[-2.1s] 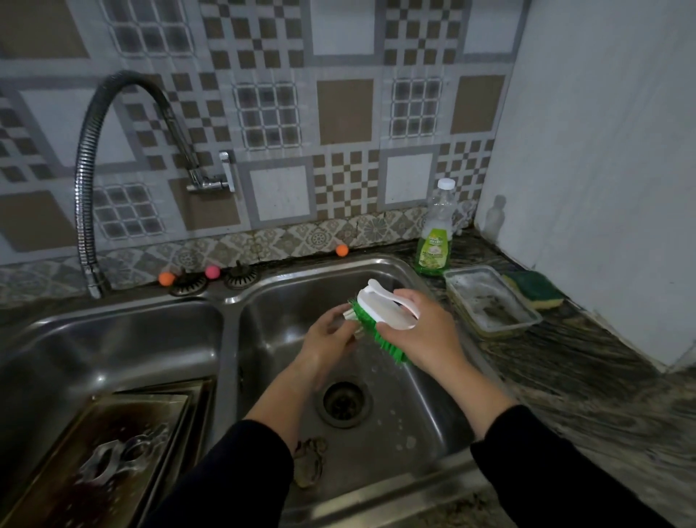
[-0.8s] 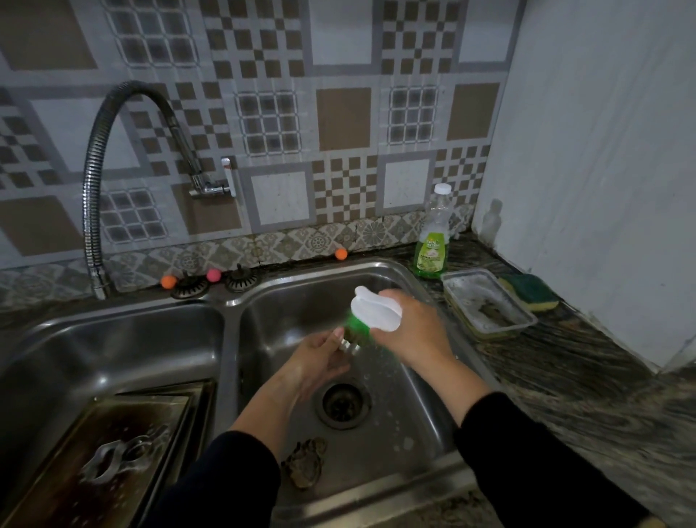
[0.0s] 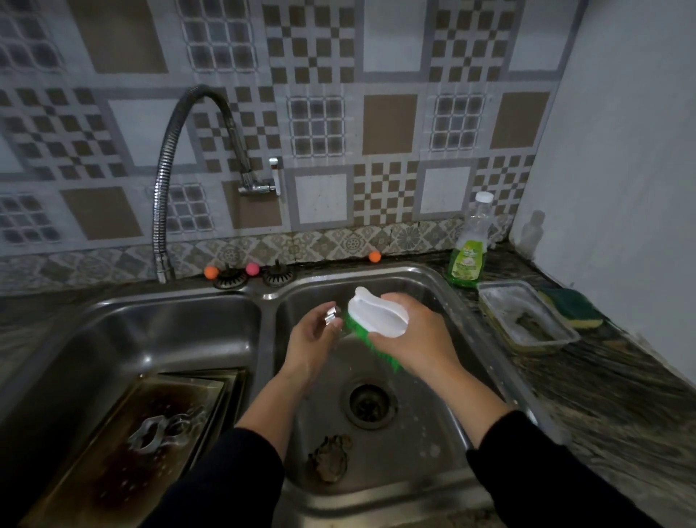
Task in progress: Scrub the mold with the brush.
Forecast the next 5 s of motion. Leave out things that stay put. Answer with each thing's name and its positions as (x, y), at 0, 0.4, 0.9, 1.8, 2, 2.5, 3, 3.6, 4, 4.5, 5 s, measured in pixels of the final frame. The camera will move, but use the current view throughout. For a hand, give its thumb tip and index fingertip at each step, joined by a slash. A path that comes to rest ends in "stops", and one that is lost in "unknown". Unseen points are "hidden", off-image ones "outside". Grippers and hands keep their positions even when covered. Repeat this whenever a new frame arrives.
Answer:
white scrub brush with green bristles: (376, 319) (304, 333) (237, 365) (343, 381) (378, 380) (420, 362) (468, 319) (498, 292) (426, 320) (395, 323) (397, 312)
flower-shaped metal mold: (332, 316) (249, 338) (207, 388) (133, 475) stops
rounded metal mold: (328, 462) (328, 462) (328, 462) (328, 462) (342, 444) (373, 403) (402, 366) (413, 329) (389, 333) (365, 324) (354, 329)
left hand: (339, 320)/(336, 304) (259, 339)/(253, 324) (141, 476)/(141, 448) (313, 393)/(311, 377) (349, 440)/(338, 414) (377, 452)/(359, 425) (419, 383)/(396, 359) (393, 316)/(423, 327) (375, 317)/(399, 325) (359, 318)/(379, 321) (372, 325)/(346, 313)
right hand: (371, 335)/(382, 296) (301, 348)/(309, 308) (230, 382)/(243, 341) (335, 395)/(345, 356) (372, 393)/(379, 356) (419, 376)/(416, 342) (463, 331)/(465, 298) (492, 302)/(497, 272) (423, 336)/(421, 299) (392, 342)/(392, 306) (395, 327)/(400, 289)

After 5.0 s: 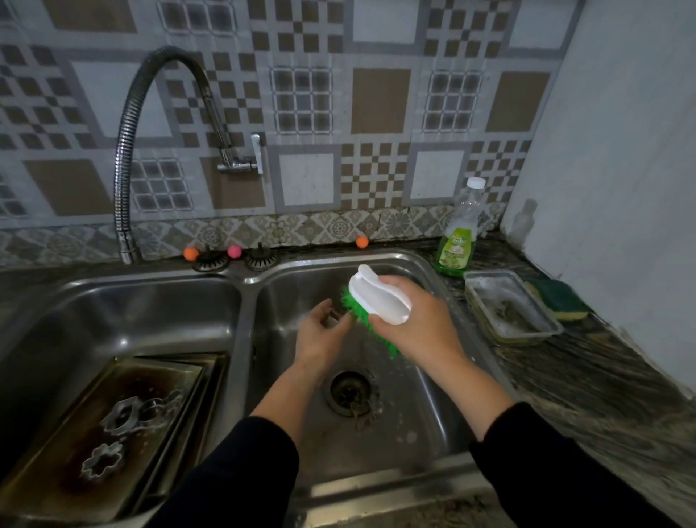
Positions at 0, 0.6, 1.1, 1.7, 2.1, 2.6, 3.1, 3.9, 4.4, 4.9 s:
white scrub brush with green bristles: (377, 300) (370, 296) (306, 303) (200, 358) (216, 364) (318, 342) (406, 362) (507, 295) (416, 328) (402, 299)
rounded metal mold: (335, 316) (335, 309) (273, 310) (133, 403) (139, 410) (127, 414) stops
gingerbread-man metal mold: (364, 405) (364, 405) (364, 405) (364, 405) (364, 405) (364, 405) (375, 380) (393, 334) (363, 313) (367, 305)
left hand: (353, 313)/(327, 300) (340, 325)/(322, 278) (280, 326)/(259, 282) (139, 414)/(110, 377) (140, 424)/(119, 388) (284, 363)/(291, 339) (372, 424)/(365, 398) (397, 330)/(406, 332) (363, 308)/(383, 314) (369, 308)/(386, 307)
right hand: (374, 316)/(381, 276) (368, 318)/(369, 274) (309, 326)/(311, 282) (213, 382)/(216, 341) (229, 385)/(228, 344) (318, 361)/(322, 323) (400, 378)/(406, 343) (498, 291)/(500, 278) (405, 346)/(410, 309) (387, 316)/(402, 283)

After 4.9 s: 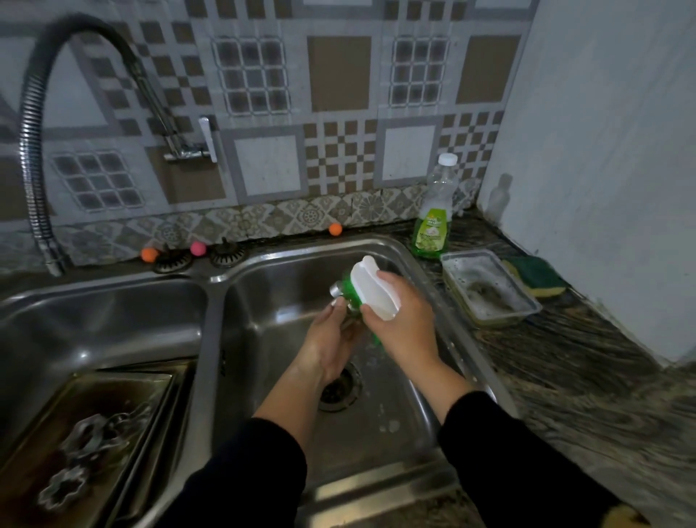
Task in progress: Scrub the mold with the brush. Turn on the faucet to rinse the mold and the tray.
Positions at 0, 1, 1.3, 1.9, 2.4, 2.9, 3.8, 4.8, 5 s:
white scrub brush with green bristles: (372, 291) (350, 310) (354, 338) (511, 361) (532, 368) stops
gingerbread-man metal mold: (341, 296) (307, 326) (328, 341) (363, 390) (243, 416) (56, 459) (96, 446) stops
flexible chrome faucet spout: (33, 98) (33, 98) (33, 98) (33, 98) (33, 98) (33, 98) (36, 130) (27, 77) (28, 91)
left hand: (341, 301)/(361, 297) (316, 341)/(302, 308) (340, 358)/(331, 322) (392, 412)/(357, 378) (255, 441)/(220, 414) (33, 488)/(6, 458) outside (40, 183)/(12, 113) (42, 187)/(19, 121)
right hand: (360, 309)/(374, 272) (337, 349)/(338, 296) (352, 377)/(350, 320) (517, 392)/(535, 349) (316, 455)/(312, 414) (163, 450)/(193, 387) (178, 371)/(193, 354) (211, 158)/(205, 155) (208, 166)/(208, 159)

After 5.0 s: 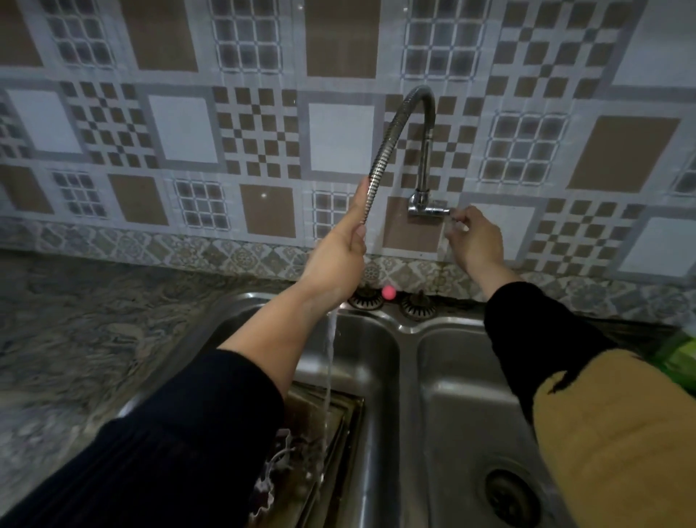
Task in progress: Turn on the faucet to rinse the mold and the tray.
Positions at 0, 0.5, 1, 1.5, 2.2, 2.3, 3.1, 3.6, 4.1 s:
rounded metal mold: (282, 464) (282, 464) (302, 427) (316, 440) (318, 416) (316, 414) (317, 411) (454, 414) (534, 436)
flexible chrome faucet spout: (385, 152) (368, 193) stops
left hand: (358, 230)/(368, 175) (315, 347)/(325, 327) (290, 407)/(301, 399) (317, 400)/(329, 400) (328, 443)/(329, 386) (320, 440)/(316, 383) (311, 393)/(331, 376) (403, 404)/(408, 388) (443, 437)/(420, 387)
right hand: (453, 226)/(452, 218) (299, 460)/(289, 444) (314, 395)/(308, 406) (328, 407)/(311, 413) (331, 393)/(329, 403) (326, 397)/(324, 401) (318, 406)/(339, 390) (450, 435)/(465, 382) (521, 442)/(540, 434)

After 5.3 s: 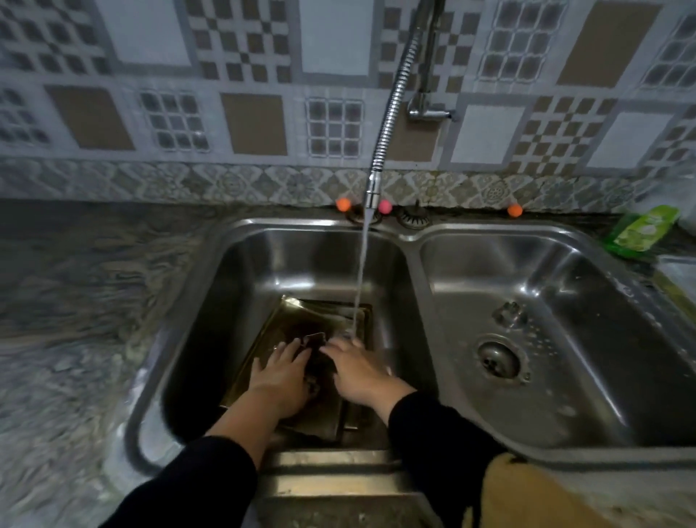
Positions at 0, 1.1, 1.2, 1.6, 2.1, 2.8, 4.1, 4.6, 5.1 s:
leaf-shaped metal mold: (315, 343) (363, 328) (364, 324) (357, 322) (357, 320) (358, 318) (529, 310) (528, 318) (528, 318)
left hand: (311, 380)/(310, 340) (355, 307)/(367, 306) (355, 309)/(365, 303) (345, 303)/(359, 301) (347, 298)/(358, 302) (341, 303)/(354, 309) (452, 315)/(426, 280) (437, 326)/(422, 294) (302, 382)/(310, 350)
right hand: (337, 371)/(321, 346) (369, 321)/(356, 324) (369, 321)/(356, 324) (357, 315)/(348, 319) (364, 299)/(359, 310) (358, 323)/(364, 303) (511, 315)/(526, 311) (452, 309)/(451, 292) (312, 412)/(314, 388)

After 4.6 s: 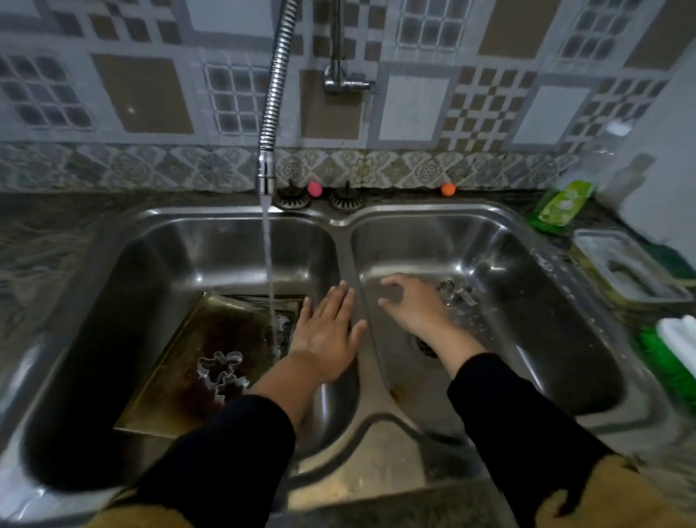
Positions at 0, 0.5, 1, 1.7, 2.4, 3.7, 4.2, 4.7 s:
flower-shaped metal mold: (231, 388) (228, 393) (265, 332) (268, 320) (269, 315) (447, 278) (446, 282) (445, 286)
left hand: (362, 317)/(349, 284) (220, 390)/(231, 353) (247, 314)/(262, 314) (254, 308)/(264, 305) (270, 320)/(268, 300) (386, 314)/(347, 274) (389, 319)/(347, 276) (289, 362)/(276, 330)
right hand: (380, 297)/(379, 279) (229, 422)/(235, 394) (269, 331)/(261, 328) (267, 320)/(262, 315) (272, 325)/(272, 309) (444, 279)/(448, 274) (425, 289)/(423, 282) (305, 326)/(292, 317)

